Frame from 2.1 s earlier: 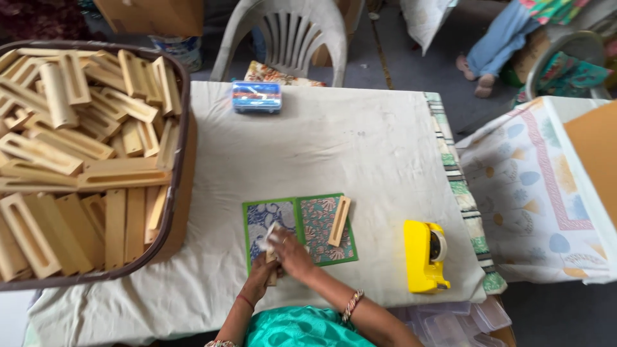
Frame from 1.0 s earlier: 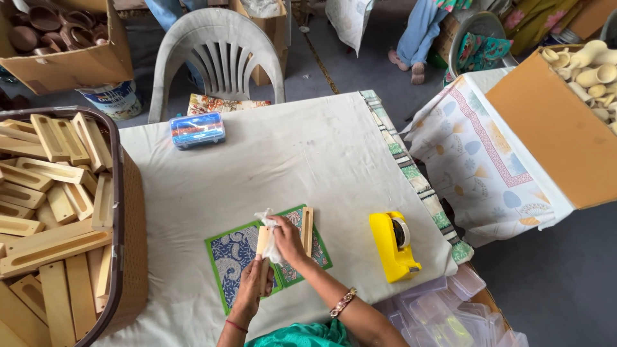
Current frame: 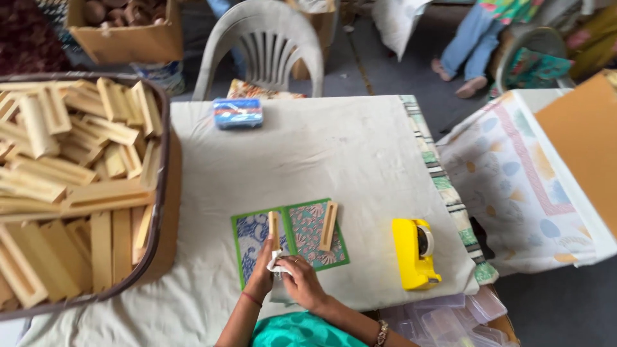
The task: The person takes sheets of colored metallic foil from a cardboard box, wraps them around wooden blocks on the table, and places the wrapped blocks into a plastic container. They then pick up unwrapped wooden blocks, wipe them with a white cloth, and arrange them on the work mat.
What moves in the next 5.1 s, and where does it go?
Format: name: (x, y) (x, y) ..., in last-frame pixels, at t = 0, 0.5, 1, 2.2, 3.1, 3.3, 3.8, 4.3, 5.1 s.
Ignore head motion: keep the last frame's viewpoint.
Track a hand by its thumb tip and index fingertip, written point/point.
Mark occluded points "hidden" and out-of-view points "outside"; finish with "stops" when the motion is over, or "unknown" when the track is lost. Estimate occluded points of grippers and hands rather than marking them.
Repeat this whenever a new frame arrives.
wooden block with rounded engraved back: (274, 236) (283, 240) (279, 233) (279, 244) (281, 249) (280, 250) (279, 250) (278, 252) (276, 257)
white wiping cloth: (278, 264) (292, 252) (290, 273) (270, 265) (275, 273) (284, 289) (286, 235) (285, 259) (291, 241)
left hand: (267, 237)/(280, 243) (278, 242)/(288, 246) (275, 238)/(285, 238) (254, 248)/(271, 246) (256, 248)/(275, 251) (260, 248)/(275, 251) (269, 250)/(279, 255) (265, 249)/(281, 259) (261, 247)/(270, 269)
right hand: (284, 273)/(276, 261) (289, 239)/(289, 237) (283, 255)/(284, 251) (279, 268)/(266, 260) (281, 281)/(273, 275) (281, 279)/(272, 275) (291, 236)/(282, 232) (290, 261)/(282, 252) (293, 231)/(286, 220)

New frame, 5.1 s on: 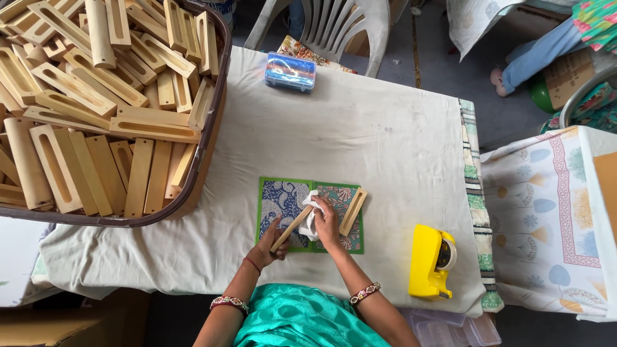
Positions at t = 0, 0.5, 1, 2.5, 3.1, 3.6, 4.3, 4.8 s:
wooden block with rounded engraved back: (292, 228) (293, 222) (284, 225) (280, 230) (279, 230) (282, 227) (281, 227) (286, 214)
white wiping cloth: (310, 217) (310, 215) (285, 211) (287, 208) (284, 209) (289, 203) (281, 218) (292, 239)
left hand: (280, 215)/(284, 238) (294, 224)/(299, 231) (269, 215)/(283, 233) (262, 219)/(284, 229) (262, 218)/(283, 228) (262, 219)/(284, 227) (264, 217)/(283, 226) (281, 217)/(291, 220)
right hand: (315, 209)/(311, 196) (316, 205)/(315, 192) (291, 225)/(280, 215) (293, 224)/(282, 210) (293, 224)/(281, 207) (298, 218)/(287, 202) (295, 237)/(279, 215) (300, 243)/(294, 228)

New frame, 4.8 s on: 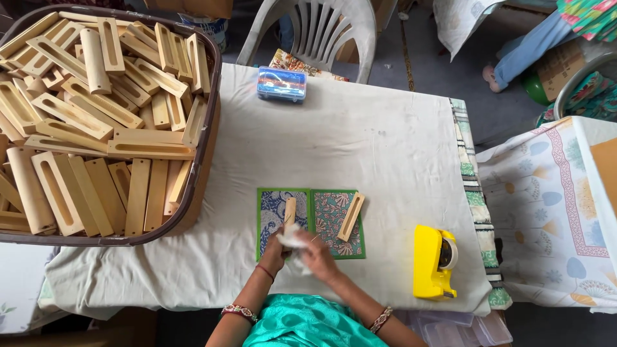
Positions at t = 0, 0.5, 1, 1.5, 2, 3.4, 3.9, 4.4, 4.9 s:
wooden block with rounded engraved back: (288, 222) (286, 230) (276, 198) (267, 200) (267, 200) (267, 200) (274, 195) (291, 210) (332, 225)
wooden block with long slot: (351, 216) (351, 216) (351, 216) (351, 216) (349, 210) (317, 209) (321, 216) (321, 216) (316, 219)
white wiping cloth: (295, 246) (289, 208) (364, 253) (365, 257) (371, 258) (364, 240) (389, 230) stops
left hand: (283, 225)/(294, 227) (276, 224)/(286, 235) (287, 211)/(275, 207) (330, 233)/(329, 223) (346, 234)/(353, 210) (312, 231)/(311, 222) (287, 211)/(272, 195) (284, 220)/(286, 211) (318, 239)/(316, 236)
right hand: (304, 249)/(296, 235) (294, 222)/(283, 210) (366, 249)/(366, 237) (368, 251)/(369, 242) (371, 254)/(374, 244) (370, 235)/(369, 219) (330, 233)/(338, 216) (334, 229)/(341, 216) (332, 224)/(327, 217)

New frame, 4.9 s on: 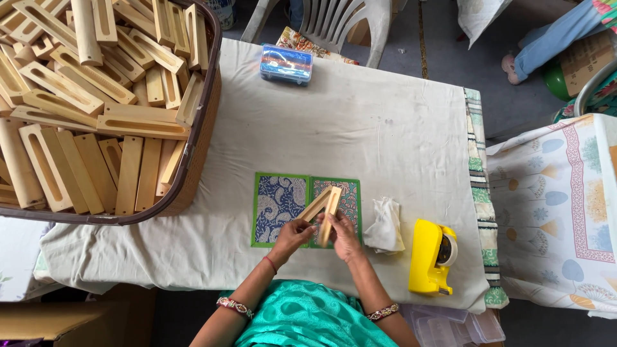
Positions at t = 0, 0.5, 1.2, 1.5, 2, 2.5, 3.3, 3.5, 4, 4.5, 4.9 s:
wooden block with rounded engraved back: (329, 216) (315, 209) (310, 212) (309, 205) (310, 205) (309, 205) (306, 205) (309, 205) (328, 190) stops
wooden block with long slot: (313, 208) (314, 213) (310, 216) (309, 209) (311, 210) (309, 210) (306, 209) (309, 208) (328, 193) stops
left hand: (314, 229)/(312, 226) (301, 227)/(291, 217) (298, 227)/(290, 211) (285, 220)/(283, 203) (284, 217)/(280, 201) (286, 213)/(280, 201) (286, 215)/(281, 201) (288, 216)/(283, 201) (282, 218)/(285, 204) (280, 220)/(283, 208) (281, 221)/(284, 211)
right hand: (329, 215)/(325, 208) (325, 211)/(313, 202) (318, 218)/(308, 205) (313, 212)/(307, 198) (332, 205)/(337, 189) (337, 204)/(335, 196) (319, 213)/(311, 197) (321, 212)/(314, 196) (333, 203)/(334, 183) (336, 199)/(334, 186) (331, 202)/(333, 185)

